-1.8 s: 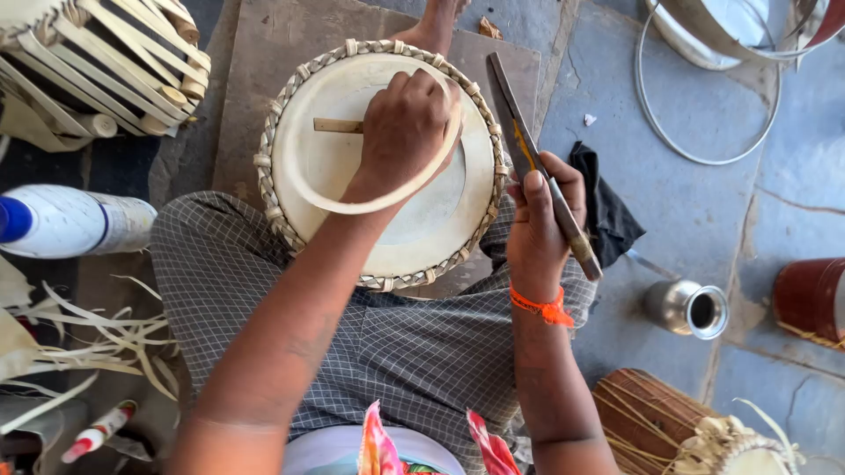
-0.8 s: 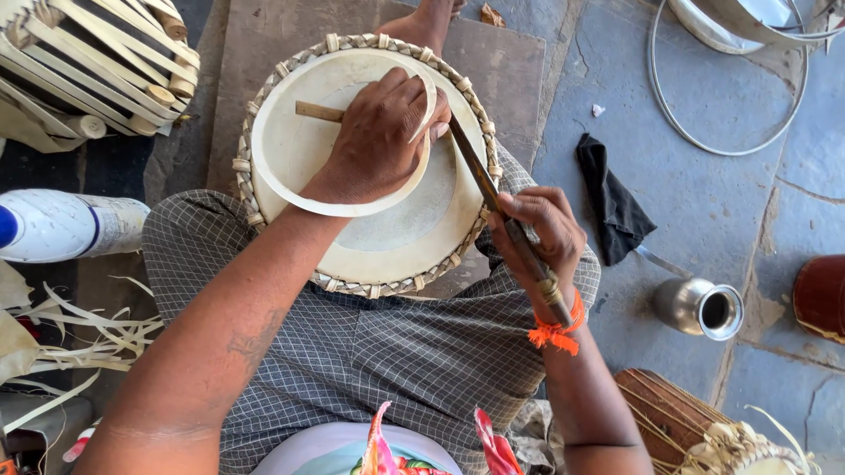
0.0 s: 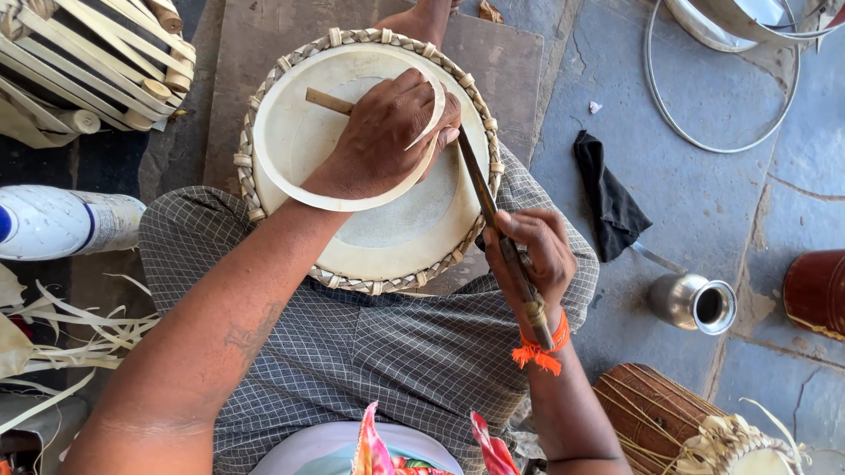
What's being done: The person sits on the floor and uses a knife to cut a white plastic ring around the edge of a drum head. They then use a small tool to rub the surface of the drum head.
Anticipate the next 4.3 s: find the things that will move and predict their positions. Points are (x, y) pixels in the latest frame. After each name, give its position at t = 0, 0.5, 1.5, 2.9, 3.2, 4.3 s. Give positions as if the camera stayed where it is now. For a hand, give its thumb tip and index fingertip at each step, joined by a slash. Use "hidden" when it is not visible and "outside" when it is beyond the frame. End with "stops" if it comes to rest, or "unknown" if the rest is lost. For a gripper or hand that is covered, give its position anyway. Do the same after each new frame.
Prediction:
long knife with wrapped handle: (500, 235) (494, 240) (535, 163) (504, 222) (506, 220) (481, 251)
left hand: (447, 127)/(450, 116) (455, 133)/(455, 116) (441, 111)/(441, 94) (449, 118)/(446, 117) (441, 113)/(441, 122) (441, 110)/(441, 119)
right hand: (484, 228)/(498, 218) (481, 231)/(494, 224) (534, 172)/(536, 157) (487, 220)/(504, 210) (490, 209)/(504, 199) (472, 244)/(486, 239)

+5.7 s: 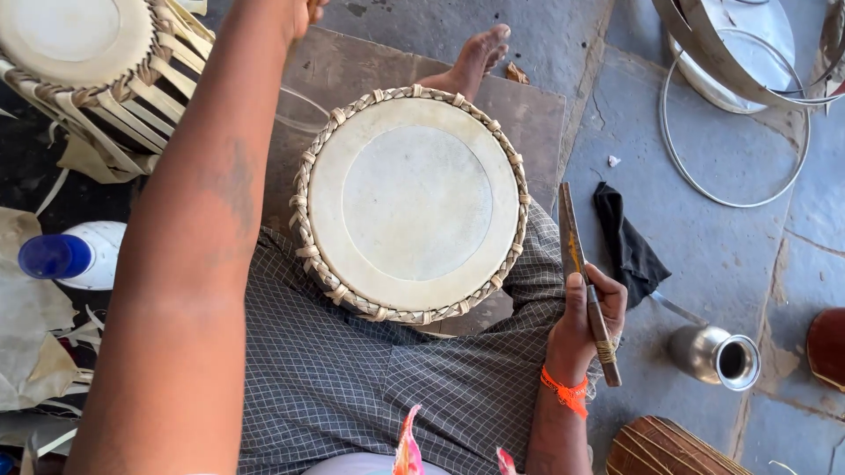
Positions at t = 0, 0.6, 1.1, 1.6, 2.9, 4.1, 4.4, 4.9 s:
long knife with wrapped handle: (584, 282) (584, 285) (581, 290) (592, 284) (537, 243) (525, 289) (592, 277) (592, 268)
flat wooden stick: hidden (356, 153) (406, 176) (418, 180) (412, 191) (419, 180) (336, 157) (351, 113)
right hand: (578, 276)/(590, 272) (578, 280)/(589, 274) (576, 286)/(587, 278) (583, 282)/(600, 276) (524, 238)/(534, 225) (514, 278)/(525, 272) (581, 280)/(598, 272) (589, 268)/(598, 258)

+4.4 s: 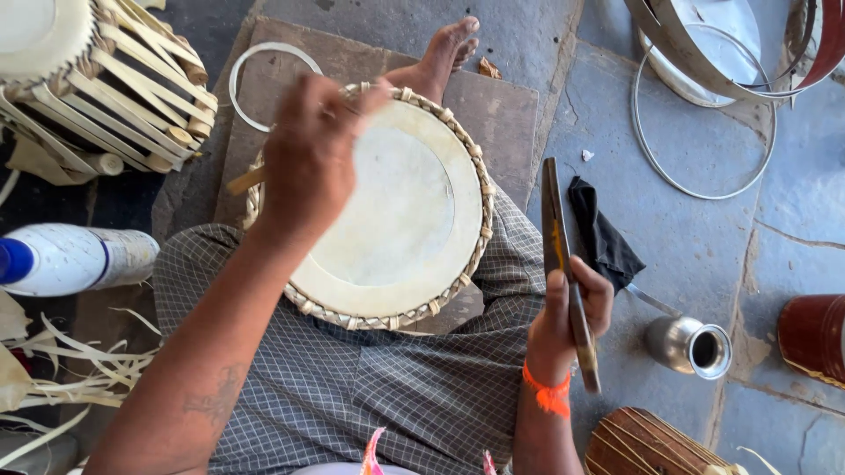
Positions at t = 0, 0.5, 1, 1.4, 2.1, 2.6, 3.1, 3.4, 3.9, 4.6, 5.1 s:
drum with cream head and braided rim: (372, 206) (387, 203) (391, 206) (399, 220) (380, 191) (379, 200) (370, 193) (372, 205) (373, 193) stops
long knife with wrapped handle: (565, 273) (566, 263) (577, 262) (581, 286) (573, 279) (575, 281) (573, 285) (569, 281) (565, 275) (520, 226) (512, 222)
flat wooden stick: (291, 156) (306, 109) (284, 127) (280, 172) (297, 141) (311, 116) (240, 138) (279, 104) (351, 174) (369, 180) (371, 180)
left hand: (363, 124)/(385, 101) (333, 105)/(336, 86) (308, 127)/(307, 102) (303, 168)/(295, 139) (414, 87)/(432, 74) (397, 100)/(394, 81) (317, 92)/(309, 81) (340, 89)/(346, 80) (403, 164)/(402, 166) (422, 170)/(431, 144) (426, 169)/(432, 144)
right hand: (554, 277)/(571, 267) (563, 263)/(573, 253) (578, 260)/(583, 253) (582, 279)/(584, 273) (578, 274)/(577, 265) (577, 277)/(576, 268) (575, 280)/(573, 271) (571, 277)/(569, 268) (568, 271)/(564, 264) (504, 225)/(516, 202) (494, 224)/(504, 201)

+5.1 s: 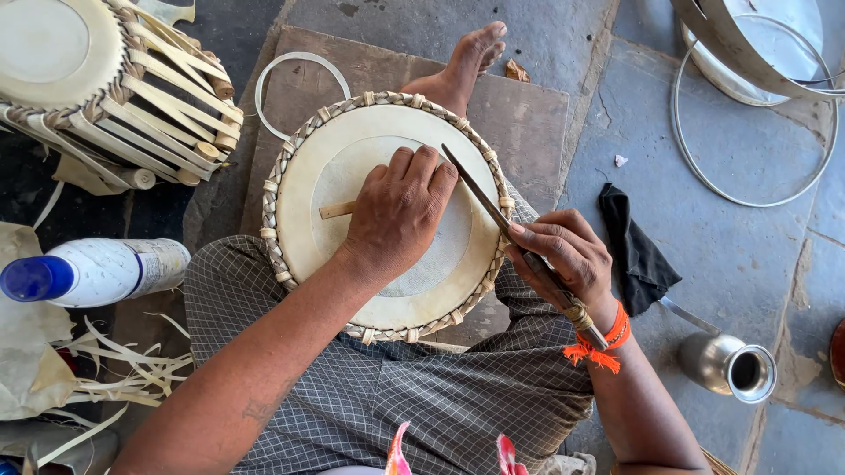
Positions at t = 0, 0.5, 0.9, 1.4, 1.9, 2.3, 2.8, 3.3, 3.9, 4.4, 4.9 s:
drum with cream head and braided rim: (387, 216) (387, 216) (387, 216) (387, 216) (387, 216) (387, 216) (387, 216) (387, 216) (392, 239) (381, 222) (381, 222)
long knife with wrapped handle: (522, 245) (519, 265) (515, 282) (510, 287) (500, 304) (488, 316) (473, 336) (554, 331) (570, 228) (611, 293) (519, 278)
flat wooden stick: (380, 202) (384, 201) (386, 197) (388, 198) (390, 195) (391, 191) (399, 188) (297, 139) (256, 152) (374, 221) (384, 209)
left hand: (435, 190)/(441, 166) (435, 190)/(442, 175) (440, 189)/(444, 177) (442, 190)/(448, 177) (444, 196)/(454, 180) (444, 200)/(457, 187) (450, 206)/(460, 196) (372, 131)/(402, 134) (257, 157)/(254, 135) (417, 223)/(427, 216) (441, 206)/(450, 184)
right hand: (504, 246)/(512, 225) (505, 259)/(512, 243) (502, 274)/(509, 259) (497, 284)/(506, 271) (487, 293)/(495, 282) (476, 305)/(486, 296) (461, 325)/(473, 321) (542, 336)/(554, 320) (589, 246)/(581, 226) (606, 309)/(622, 296) (501, 279)/(517, 256)

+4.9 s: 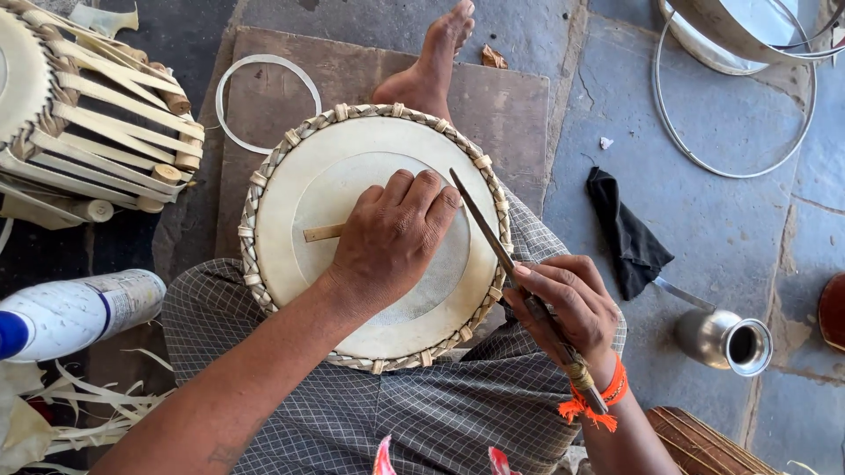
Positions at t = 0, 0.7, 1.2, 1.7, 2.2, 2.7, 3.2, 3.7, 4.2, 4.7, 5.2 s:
long knife with wrapped handle: (524, 288) (510, 299) (503, 318) (487, 337) (529, 391) (527, 281) (596, 296) (522, 277) (515, 286) (511, 304) (500, 330)
flat wooden stick: (374, 224) (376, 223) (376, 220) (377, 219) (356, 211) (258, 116) (349, 248) (363, 233) (365, 233) (371, 229) (373, 226)
left hand: (434, 215)/(442, 191) (438, 216)/(442, 200) (441, 220)/(446, 205) (438, 226)/(450, 211) (402, 208)/(420, 213) (260, 121)/(260, 80) (410, 238)/(422, 220) (424, 221)/(430, 189) (427, 220)/(433, 195) (434, 220)/(436, 201) (437, 228)/(444, 208)
right hand: (504, 288)/(521, 266) (498, 294)/(506, 280) (489, 311)/(498, 299) (474, 327)/(487, 318) (500, 367)/(518, 358) (541, 300)/(539, 275) (583, 311)/(598, 293) (504, 275)/(514, 251) (500, 288)/(505, 263) (496, 302)/(504, 281) (485, 325)/(498, 312)

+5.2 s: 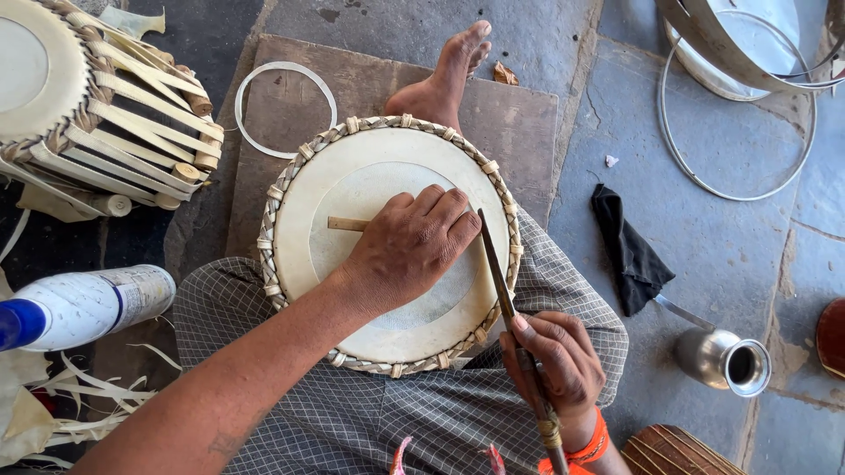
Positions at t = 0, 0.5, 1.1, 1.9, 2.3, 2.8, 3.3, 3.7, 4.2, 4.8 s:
drum with cream head and braided rim: (389, 244) (389, 244) (389, 244) (389, 244) (389, 244) (389, 244) (390, 225) (406, 230) (448, 259) (448, 259)
long knife with wrapped handle: (516, 336) (569, 331) (617, 305) (540, 283) (533, 285) (532, 312) (583, 284) (559, 392) (570, 360) (587, 311)
flat wooden stick: (396, 230) (280, 124) (372, 247) (385, 241) (387, 242) (390, 234) (305, 123) (293, 168) (322, 238) (387, 226)
left hand: (458, 234)/(466, 215) (303, 103)/(314, 82) (419, 245)/(434, 227) (448, 231)/(455, 199) (448, 231)/(456, 200) (452, 231)/(459, 213) (312, 123)/(323, 110) (301, 172)/(301, 154) (371, 219)/(379, 191) (438, 218)/(451, 188)
right hand: (501, 332)/(515, 318) (559, 329)/(579, 317) (595, 310)/(621, 296) (518, 290)/(532, 260) (517, 288)/(527, 261) (523, 314)/(538, 296) (579, 292)/(592, 278) (580, 321)/(597, 318) (504, 420)/(521, 405) (560, 310)/(583, 283)

